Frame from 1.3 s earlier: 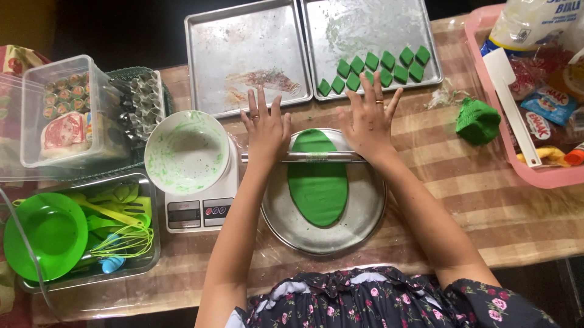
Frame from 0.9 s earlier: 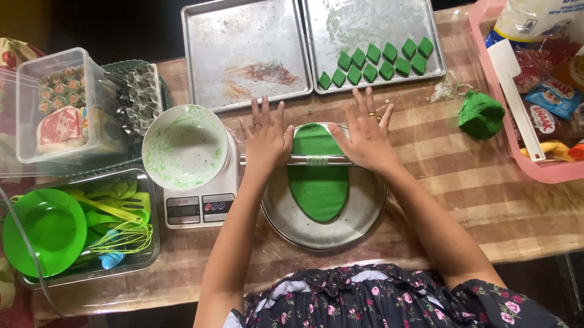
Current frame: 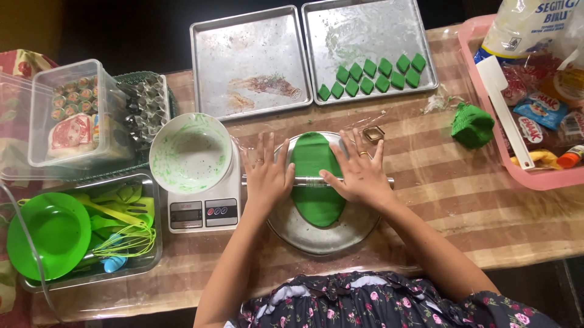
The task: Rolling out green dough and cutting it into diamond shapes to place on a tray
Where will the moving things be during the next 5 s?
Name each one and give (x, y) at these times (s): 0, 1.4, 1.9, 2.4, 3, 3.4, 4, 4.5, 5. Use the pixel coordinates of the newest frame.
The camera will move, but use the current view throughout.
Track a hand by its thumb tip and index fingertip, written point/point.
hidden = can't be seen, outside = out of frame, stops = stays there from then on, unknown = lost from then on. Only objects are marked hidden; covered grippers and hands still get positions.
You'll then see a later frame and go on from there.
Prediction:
metal rolling pin: (317, 182) (314, 205) (311, 190) (323, 179) (326, 175) (335, 177) (338, 177) (314, 182) (308, 179)
left hand: (292, 166)/(287, 140) (278, 217)/(284, 197) (293, 227)/(288, 203) (326, 204)/(307, 176) (333, 210)/(321, 179) (351, 218)/(340, 185) (353, 219)/(343, 186) (311, 205)/(290, 176) (313, 206)/(290, 178)
right hand: (320, 175)/(332, 147) (347, 224)/(343, 198) (344, 153)/(335, 147) (304, 115)/(311, 108) (312, 118)/(315, 105) (326, 125)/(321, 106) (341, 129)/(327, 104) (298, 107)/(300, 89) (299, 102)/(295, 91)

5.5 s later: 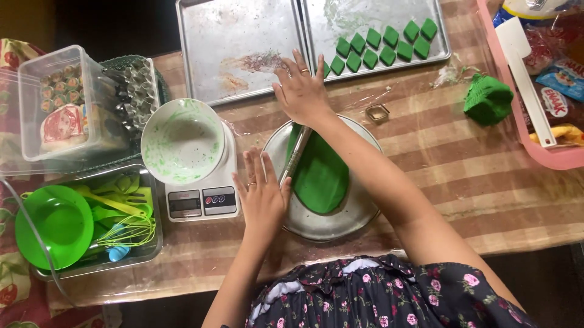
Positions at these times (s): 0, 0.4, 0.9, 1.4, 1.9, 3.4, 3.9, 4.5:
metal rolling pin: (294, 161) (308, 162) (326, 158) (335, 163) (340, 165) (314, 178) (333, 167) (317, 167)
left hand: (289, 179)/(264, 154) (317, 195)/(300, 162) (347, 192)/(328, 159) (368, 201)/(368, 177) (384, 205)/(386, 184) (322, 215)/(304, 179) (371, 207)/(372, 193) (341, 209)/(343, 191)
right hand: (274, 84)/(277, 75) (279, 110)/(287, 81) (281, 113)/(286, 91) (305, 119)/(300, 99) (315, 122)/(305, 101) (259, 127)/(263, 102) (298, 113)/(298, 88) (263, 124)/(265, 98)

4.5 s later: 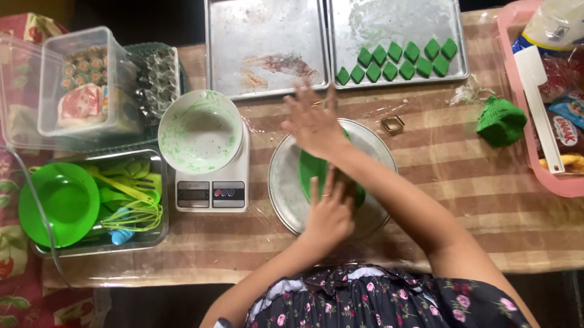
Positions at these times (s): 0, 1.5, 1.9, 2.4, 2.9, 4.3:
metal rolling pin: (328, 171) (311, 166) (296, 170) (284, 167) stops
left hand: (348, 215)/(352, 198) (332, 207)/(322, 172) (297, 210)/(270, 175) (294, 208)/(280, 178) stops
right hand: (279, 124)/(284, 99) (270, 103)/(275, 96) (291, 108)/(281, 103) (341, 131)/(341, 110) (341, 136)/(343, 107) (326, 154)/(327, 122)

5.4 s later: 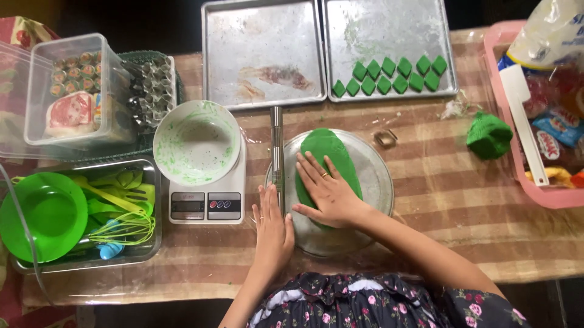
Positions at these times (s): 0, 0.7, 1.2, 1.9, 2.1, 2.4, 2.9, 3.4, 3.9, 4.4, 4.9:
metal rolling pin: (278, 179) (277, 180) (274, 178) (272, 180) (273, 179) (268, 186) (253, 184) stops
left hand: (288, 219)/(274, 188) (287, 218)/(272, 189) (287, 217)/(269, 188) (285, 216)/(267, 188) (283, 214)/(265, 187) (277, 211)/(260, 185) (273, 204)/(271, 177) (359, 194)/(340, 158) (331, 169)/(321, 135) (333, 177)/(325, 146) (367, 188)/(349, 152)
right hand: (292, 211)/(296, 166) (290, 194)/(317, 121) (287, 183)/(302, 133) (295, 214)/(294, 164) (294, 213)/(296, 159) (293, 224)/(297, 169) (290, 238)/(290, 188) (434, 217)/(435, 126) (400, 183)/(413, 151) (350, 183)/(381, 138) (480, 240)/(545, 149)

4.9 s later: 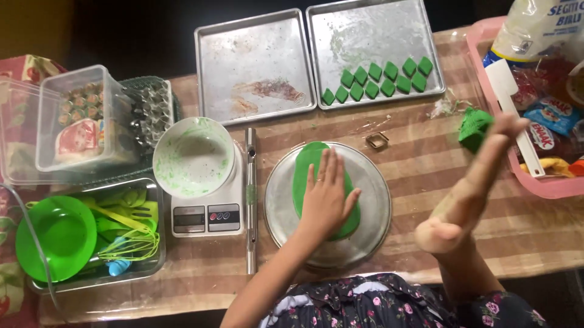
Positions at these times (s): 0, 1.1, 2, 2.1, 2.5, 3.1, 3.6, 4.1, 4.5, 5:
small diamond-shaped metal cutter: (377, 141) (377, 141) (377, 141) (374, 140) (365, 159) (328, 217) (327, 205) (301, 156) stops
left hand: (360, 190)/(340, 157) (359, 160)/(331, 130) (340, 187)/(317, 153) (340, 192)/(320, 159) (325, 265)/(337, 239) (326, 249)/(309, 187) (291, 214)/(281, 183) (299, 163)/(302, 144) (296, 165)/(298, 152) (298, 165)/(298, 160)
right hand: (452, 231)/(503, 140) (515, 202)/(557, 134) (368, 153)/(378, 124) (371, 150)/(378, 126) (363, 168)/(367, 147) (328, 226)/(326, 210) (326, 215)/(325, 195) (313, 161)/(312, 144) (311, 166)/(309, 149) (325, 159)/(321, 151)

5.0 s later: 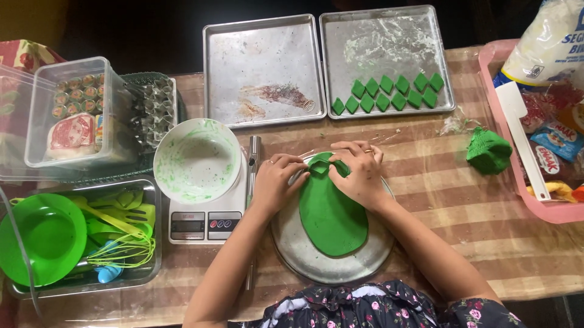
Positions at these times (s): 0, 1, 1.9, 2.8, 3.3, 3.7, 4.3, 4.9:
right hand: (334, 170)/(331, 161) (330, 165)/(328, 160) (327, 166)/(326, 162) (321, 171)/(317, 162) (321, 172)/(320, 161) (321, 172)/(320, 162) (322, 169)/(323, 162) (328, 168)/(328, 158)

